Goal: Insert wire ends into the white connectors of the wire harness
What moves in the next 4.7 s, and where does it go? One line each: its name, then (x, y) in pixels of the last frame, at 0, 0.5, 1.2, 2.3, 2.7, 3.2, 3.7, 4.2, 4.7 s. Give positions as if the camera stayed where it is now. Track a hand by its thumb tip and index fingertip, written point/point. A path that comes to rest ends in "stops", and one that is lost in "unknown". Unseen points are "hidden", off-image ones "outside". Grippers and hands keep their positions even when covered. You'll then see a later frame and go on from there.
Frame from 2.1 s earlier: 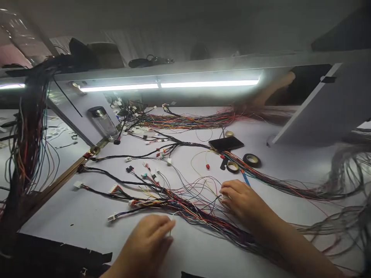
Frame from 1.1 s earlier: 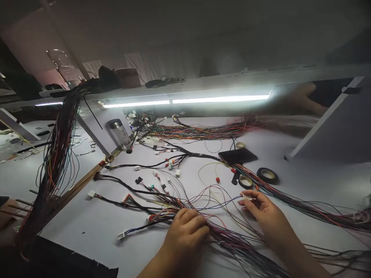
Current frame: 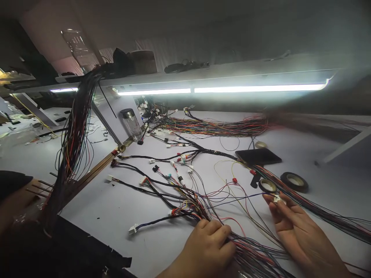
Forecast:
left hand: (242, 265)/(232, 247) (239, 262)/(233, 250) (238, 261)/(235, 250) (235, 263)/(238, 246) (237, 264)/(238, 246) (167, 225)/(169, 212) (150, 224)/(149, 214) (145, 224)/(145, 217) (145, 222)/(142, 220)
right hand: (277, 201)/(279, 198) (274, 202)/(273, 197) (272, 203)/(270, 197) (272, 210)/(273, 191) (276, 208)/(274, 196) (272, 203)/(270, 202) (269, 208)/(269, 198) (268, 207)/(268, 197) (268, 204)/(267, 196)

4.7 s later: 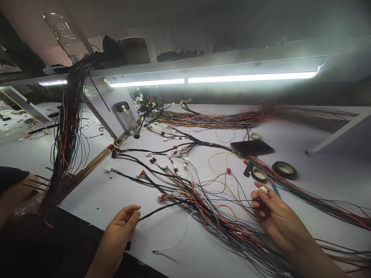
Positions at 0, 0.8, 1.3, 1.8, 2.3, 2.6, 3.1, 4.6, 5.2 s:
left hand: (141, 211)/(139, 209) (159, 198)/(162, 192) (160, 194)/(162, 191) (155, 216)/(154, 212) (138, 211)/(138, 196) (146, 199)/(147, 193) (151, 193)/(155, 189) (159, 191)/(159, 196) (166, 197)/(166, 195)
right hand: (257, 190)/(258, 183) (254, 191)/(254, 181) (256, 190)/(256, 183) (254, 190)/(254, 183) (252, 193)/(253, 183) stops

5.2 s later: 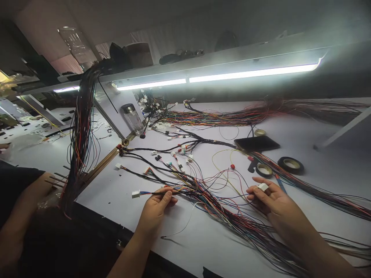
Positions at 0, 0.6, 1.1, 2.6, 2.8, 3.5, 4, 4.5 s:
multicolored wire harness with white connectors: (209, 201) (209, 199) (209, 202) (209, 196) (209, 196) (208, 194) (208, 196) (206, 192)
left hand: (171, 192)/(171, 189) (170, 193)/(169, 189) (171, 212)/(176, 209) (162, 173)/(165, 180) (162, 174)/(165, 180) (159, 173)/(164, 177) (165, 173)/(168, 176) (168, 174)/(172, 170)
right hand: (253, 186)/(253, 178) (256, 186)/(256, 177) (259, 184)/(260, 179) (251, 187)/(251, 181) (251, 188)/(250, 182) (253, 189)/(251, 183) (245, 193)/(242, 187) (281, 190)/(274, 177)

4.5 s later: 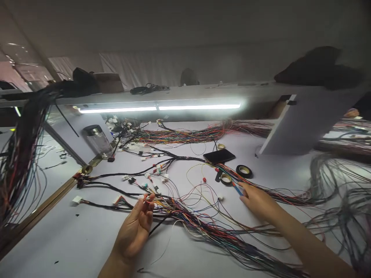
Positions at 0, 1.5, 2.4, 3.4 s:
multicolored wire harness with white connectors: (184, 213) (177, 216) (182, 217) (180, 218)
blue pen-shaped tool with red end: (238, 188) (185, 208) (191, 193) (188, 200)
left hand: (143, 202)/(148, 196) (171, 224)/(177, 213) stops
right hand: (242, 196)/(236, 185) (177, 211)/(177, 214) (187, 194)/(184, 196) (178, 211)/(177, 206)

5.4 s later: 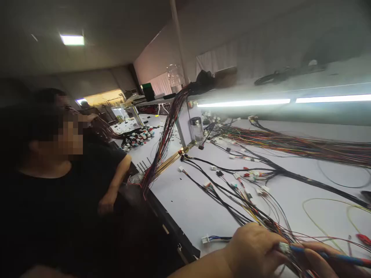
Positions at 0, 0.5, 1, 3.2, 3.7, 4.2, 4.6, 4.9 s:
multicolored wire harness with white connectors: (284, 238) (287, 243) (292, 249) (278, 231) (286, 239) (295, 249) (301, 250) (305, 251)
blue pen-shaped tool with red end: hidden hidden (311, 221) hidden hidden hidden (306, 263) (308, 266)

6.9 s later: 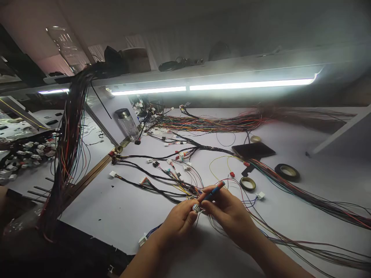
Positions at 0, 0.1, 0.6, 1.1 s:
right hand: (204, 202)/(202, 192) (205, 202)/(203, 193) (204, 202)/(203, 199) (202, 205)/(202, 202)

